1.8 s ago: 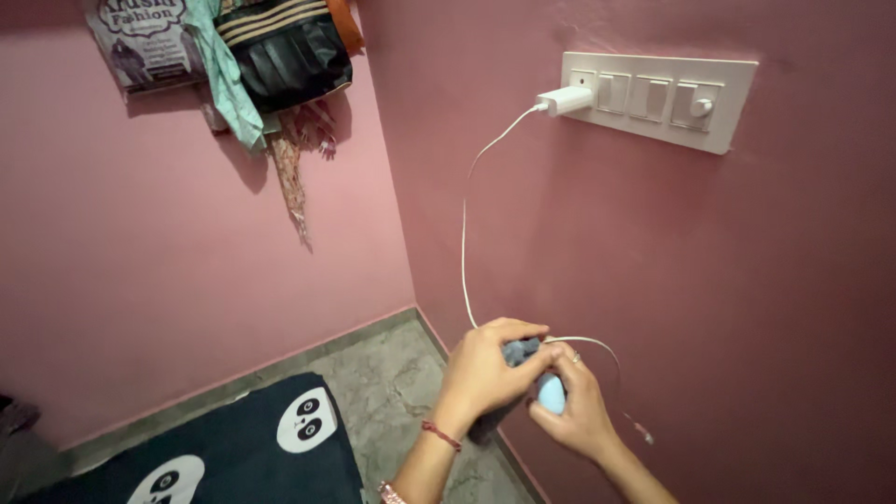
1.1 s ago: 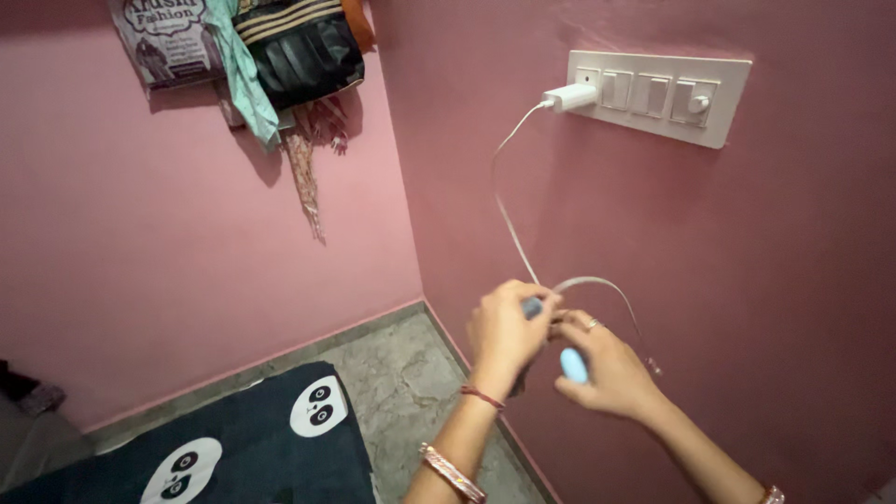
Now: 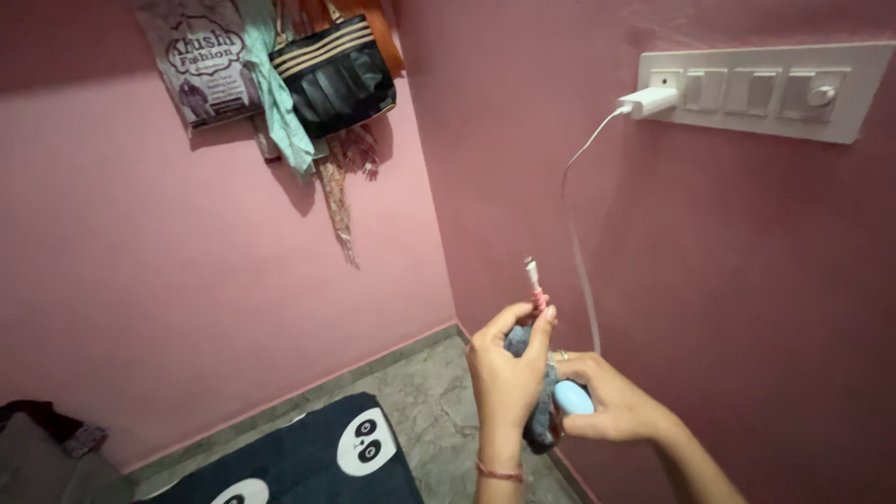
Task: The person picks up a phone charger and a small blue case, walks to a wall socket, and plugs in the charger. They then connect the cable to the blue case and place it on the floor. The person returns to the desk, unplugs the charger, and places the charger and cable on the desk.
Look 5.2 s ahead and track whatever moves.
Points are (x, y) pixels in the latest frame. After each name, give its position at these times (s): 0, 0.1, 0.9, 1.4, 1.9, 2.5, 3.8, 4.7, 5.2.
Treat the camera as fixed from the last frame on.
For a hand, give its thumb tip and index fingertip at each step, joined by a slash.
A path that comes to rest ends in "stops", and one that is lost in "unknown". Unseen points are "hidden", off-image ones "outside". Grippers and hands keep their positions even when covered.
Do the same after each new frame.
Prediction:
light blue earbud case: (573, 399) (595, 382) (613, 365) (638, 355) (619, 360) (622, 349) (605, 313) (608, 382) (615, 442)
white charging cable with pink tip protector: (582, 280) (559, 282) (551, 284) (530, 298) (519, 294) (533, 288) (539, 271) (518, 311) (497, 336)
grey patterned cloth: (539, 392) (545, 385) (538, 415) (570, 419) (561, 421) (553, 401) (538, 363) (550, 401) (515, 481)
left hand: (549, 311)/(539, 305) (539, 311)/(534, 296) (555, 381)/(550, 349) (582, 395)/(591, 356) (592, 385)/(583, 365) (583, 374)/(577, 362) (569, 336)/(565, 332) (568, 397)/(566, 389) (585, 454)/(585, 449)
right hand: (570, 419)/(546, 401) (588, 406)/(565, 375) (637, 358)/(604, 355) (659, 349)/(628, 326) (642, 355)/(611, 334) (639, 345)/(618, 319) (627, 305)/(598, 280) (605, 384)/(607, 376) (600, 480)/(617, 434)

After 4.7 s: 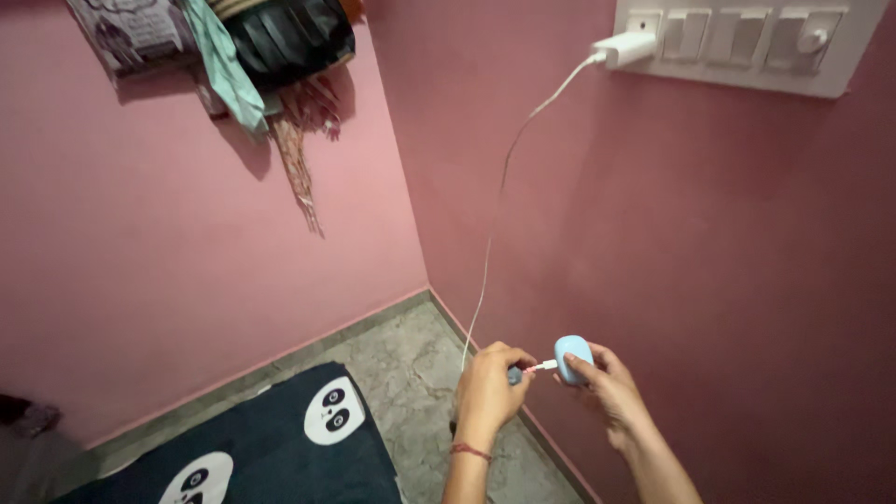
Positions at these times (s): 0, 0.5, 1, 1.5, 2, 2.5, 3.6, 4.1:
light blue earbud case: (573, 358) (578, 417) (592, 428) (608, 472) (629, 453) (650, 435) stops
white charging cable with pink tip protector: (484, 280) (463, 306) (458, 323) (425, 379) (424, 403) hidden (521, 350) hidden
grey patterned cloth: (514, 375) (479, 453) (496, 459) (498, 502) outside outside hidden hidden
left hand: (532, 371)/(531, 362) (549, 423)/(549, 418) (563, 443)/(566, 434) (552, 478)/(551, 481) outside outside outside outside
right hand: (571, 354)/(573, 345) (564, 446)/(582, 400) (577, 470)/(592, 430) outside/(609, 503) outside outside outside outside

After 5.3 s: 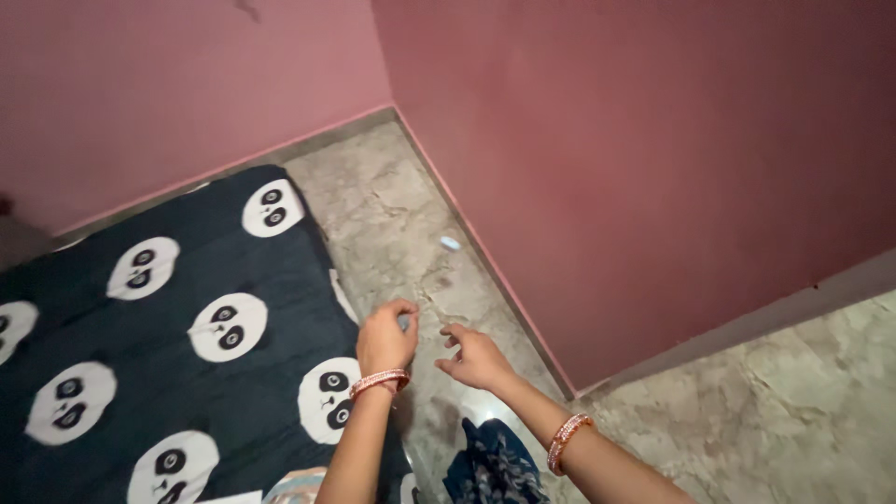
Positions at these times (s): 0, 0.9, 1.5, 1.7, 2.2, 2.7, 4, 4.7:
left hand: (413, 314)/(411, 310) outside outside outside outside outside outside outside
right hand: (439, 363)/(443, 333) outside outside/(659, 495) outside/(836, 464) outside outside outside outside

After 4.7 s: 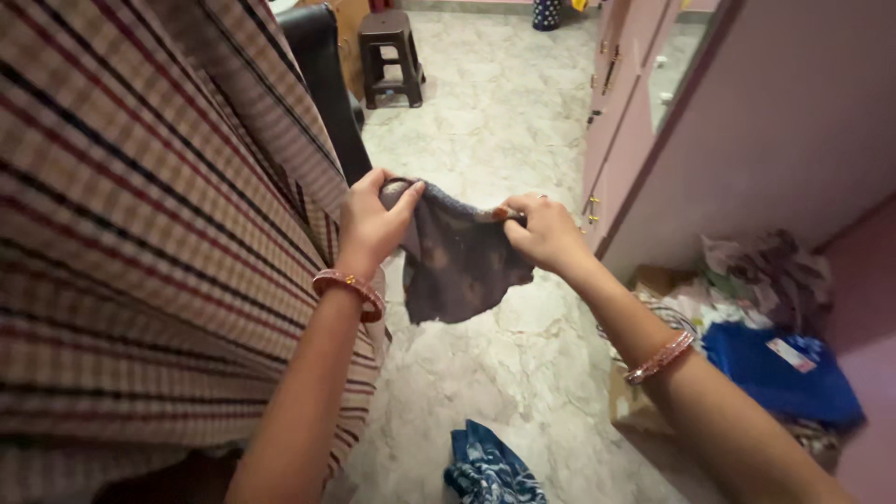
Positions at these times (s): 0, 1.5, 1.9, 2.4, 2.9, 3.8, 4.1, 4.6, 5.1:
grey patterned cloth: (456, 255) outside outside outside outside outside outside outside outside
left hand: (420, 188)/(403, 194) outside outside outside outside outside outside outside outside
right hand: (510, 224)/(501, 214) outside outside outside outside outside outside outside outside

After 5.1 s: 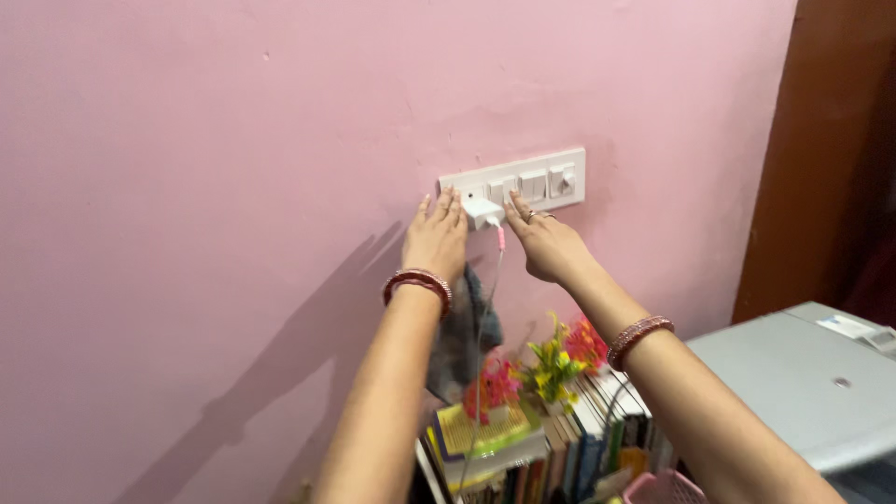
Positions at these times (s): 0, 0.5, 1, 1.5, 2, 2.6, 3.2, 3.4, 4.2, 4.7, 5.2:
grey patterned cloth: (462, 336) (467, 343) (470, 335) (471, 337) (471, 339) (462, 354) (453, 366) (450, 372) (406, 437) outside outside
left hand: (458, 232)/(460, 199) (444, 233)/(452, 190) (446, 237)/(452, 191) (447, 238)/(453, 192) (449, 237)/(452, 193) (439, 252)/(446, 221) (428, 273)/(435, 244) (412, 289)/(419, 258) (383, 389)/(365, 395) (329, 462)/(320, 498) outside
right hand: (545, 247)/(511, 205) (507, 238)/(500, 179) (510, 253)/(508, 241) (508, 253)/(502, 210) (509, 259)/(499, 182) (509, 250)/(537, 191) (497, 278)/(512, 214) (494, 286)/(499, 235) (459, 461)/(477, 447) outside outside

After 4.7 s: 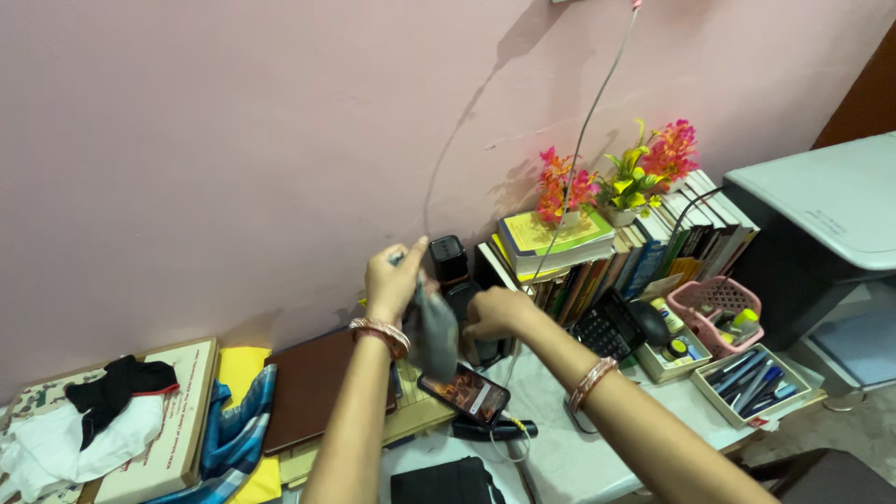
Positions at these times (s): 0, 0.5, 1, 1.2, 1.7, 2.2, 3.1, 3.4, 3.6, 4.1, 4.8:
grey patterned cloth: (433, 330) (445, 420) (451, 449) (454, 451) (472, 418) (472, 421) (459, 424) (437, 383) (400, 403) (392, 428) (399, 437)
black smartphone: (465, 392) (455, 382) (457, 376) (455, 364) (459, 352) (446, 338) (434, 352) (370, 328) (368, 344) (333, 389) (346, 387)
grey-white phone charging cable: (564, 210) (564, 210) (564, 210) (564, 210) (528, 252) (505, 246) (514, 250) (509, 263) (504, 268) (498, 260) (491, 265)
left hand: (421, 239)/(413, 270) (426, 329)/(420, 339) (425, 363)/(421, 372) (451, 362)/(440, 362) (440, 325)/(471, 325) (417, 302)/(463, 301) (416, 310)/(448, 319) (343, 296)/(376, 298) (334, 314)/(370, 314) (307, 364)/(332, 364) (321, 368)/(307, 401)
right hand: (470, 337)/(477, 326) (471, 424)/(488, 365) (467, 414)/(491, 374) (461, 410)/(490, 366) (513, 355)/(506, 368) (502, 362)/(505, 392) (491, 366)/(519, 399) (516, 375)/(540, 417) (514, 364)/(510, 397) (503, 367)/(493, 399) (484, 386)/(468, 396)

